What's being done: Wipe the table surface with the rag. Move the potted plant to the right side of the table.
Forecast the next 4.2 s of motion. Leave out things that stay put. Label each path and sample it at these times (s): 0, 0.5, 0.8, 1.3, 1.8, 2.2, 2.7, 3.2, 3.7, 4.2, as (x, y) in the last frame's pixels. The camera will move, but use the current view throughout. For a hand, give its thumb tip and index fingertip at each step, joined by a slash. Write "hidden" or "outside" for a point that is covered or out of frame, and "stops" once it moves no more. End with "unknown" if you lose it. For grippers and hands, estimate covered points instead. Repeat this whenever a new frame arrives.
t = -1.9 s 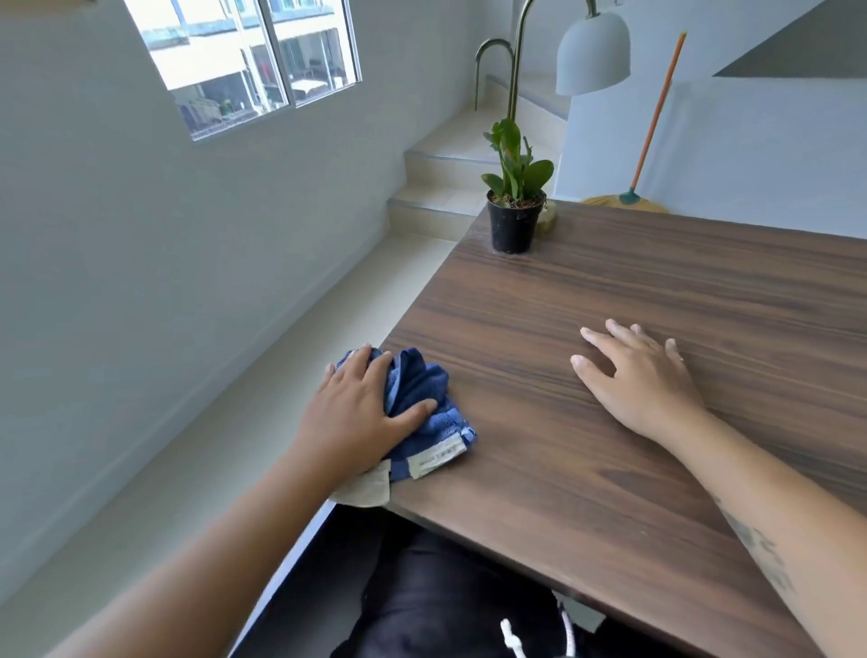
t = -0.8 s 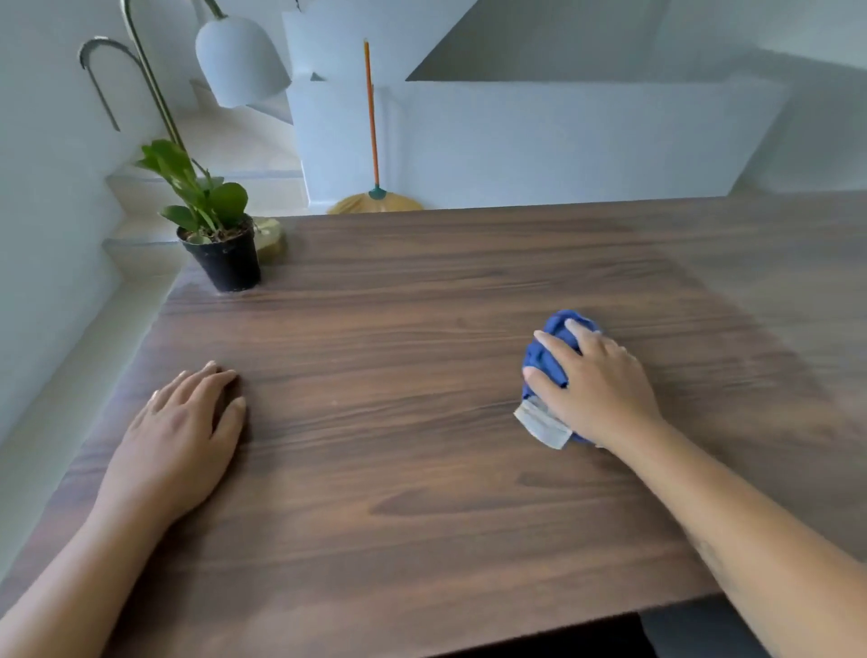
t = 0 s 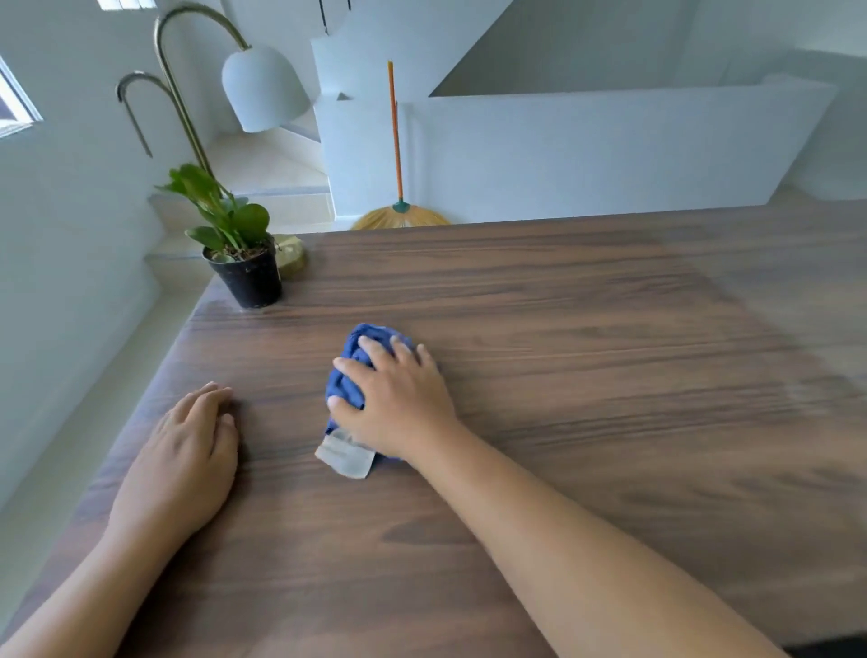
blue rag with white tags: (366, 396) (544, 303) (360, 326) (455, 335) (277, 438) (229, 451) (210, 446) stops
green plant in black pot: (241, 252) (241, 252) (241, 252) (241, 252) (241, 252) (241, 252) (242, 253) (257, 225) (474, 252) (615, 301)
left hand: (227, 419)/(229, 397) (228, 427)/(227, 403) (221, 427)/(228, 403) (229, 420)/(234, 394) (255, 417)/(258, 366) (220, 470)/(219, 404) (225, 281)/(221, 257) (230, 231)/(235, 231) (456, 262)/(458, 267) (616, 307)/(613, 311)
right hand: (336, 403)/(342, 364) (524, 293)/(530, 278) (335, 329)/(340, 306) (429, 329)/(436, 302) (268, 397)/(272, 353) (246, 430)/(248, 382) (260, 270)/(255, 242) (269, 225)/(265, 228) (495, 259)/(490, 259) (653, 313)/(649, 307)

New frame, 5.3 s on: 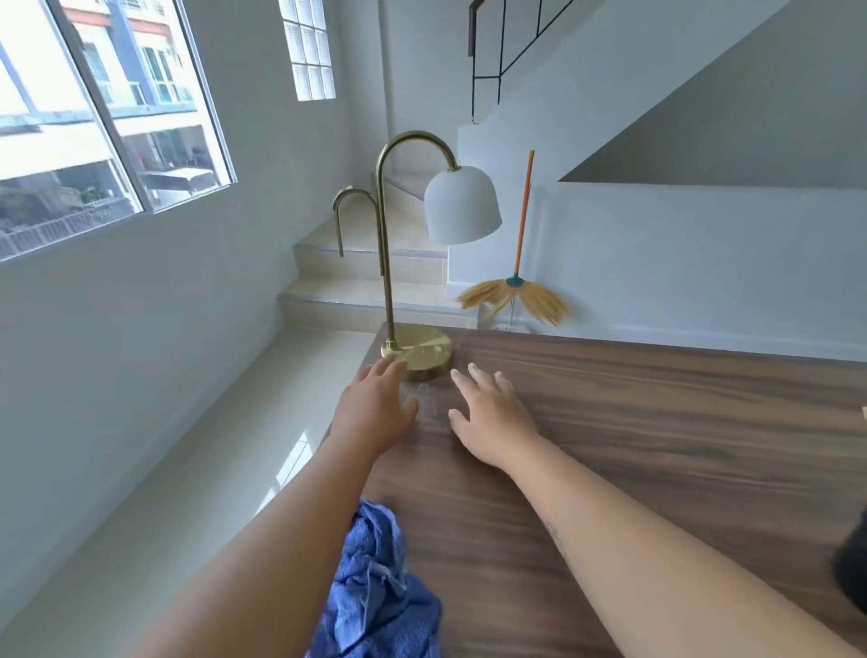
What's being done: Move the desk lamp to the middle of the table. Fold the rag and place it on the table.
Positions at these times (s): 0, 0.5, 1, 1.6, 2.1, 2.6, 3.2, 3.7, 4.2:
blue rag with white tags: (377, 597) (377, 597) (377, 597) (377, 597) (377, 597) (377, 597) (356, 655) (389, 604) (512, 581)
brass desk lamp with white shade: (386, 258) (385, 258) (425, 278) (598, 361) (635, 384) (642, 388) stops
left hand: (416, 395)/(406, 356) (403, 371)/(410, 348) (443, 403)/(443, 384) (611, 544)/(594, 504) (631, 599)/(620, 547) (379, 647)/(362, 559) (333, 604)/(341, 599) (331, 511)/(322, 497) (321, 487)/(316, 474)
right hand: (452, 407)/(453, 366) (443, 377)/(433, 345) (471, 418)/(474, 375) (635, 562)/(640, 493) (679, 587)/(668, 521) outside/(414, 582) (385, 615)/(379, 580) (478, 440)/(468, 443) (643, 295)/(613, 305)

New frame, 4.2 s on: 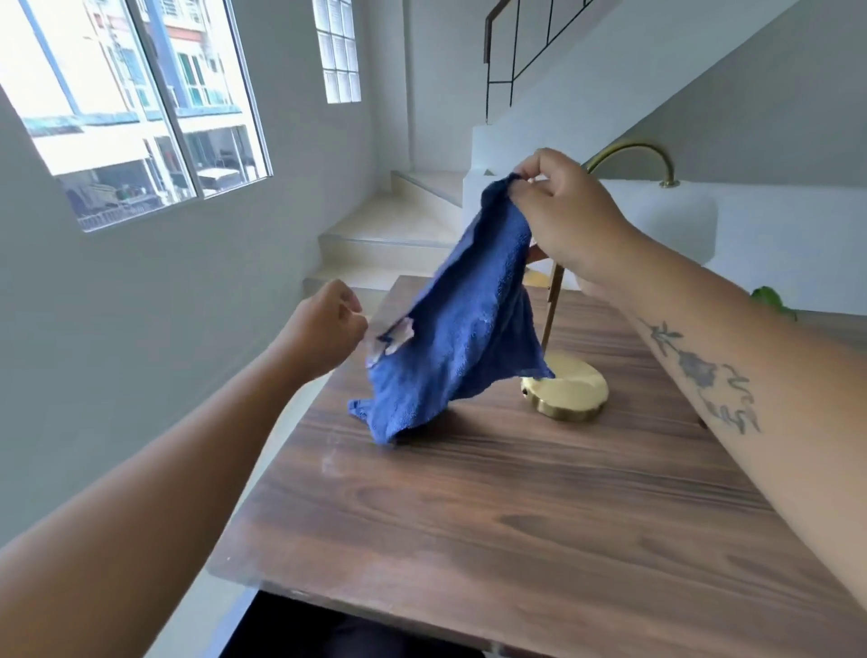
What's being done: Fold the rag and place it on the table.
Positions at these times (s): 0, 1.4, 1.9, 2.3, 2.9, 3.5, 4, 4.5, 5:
blue rag with white tags: (458, 323) (441, 307) (463, 453) (472, 502) (466, 512) (491, 503) (548, 510) (349, 495) (334, 487)
left hand: (361, 319)/(358, 313) (306, 218)/(300, 225) (320, 455)/(307, 457) (369, 417)/(355, 422) (374, 524)/(368, 476) (391, 465)/(402, 459) (561, 530)/(540, 465) (340, 518)/(348, 447) (503, 494)/(489, 431)
right hand: (516, 182)/(507, 190) (576, 203)/(559, 211) (611, 433)/(578, 431) (597, 454)/(625, 487) (430, 431)/(424, 415) (429, 411)/(431, 402) (602, 513)/(587, 453) (375, 508)/(370, 446) (524, 481)/(524, 431)

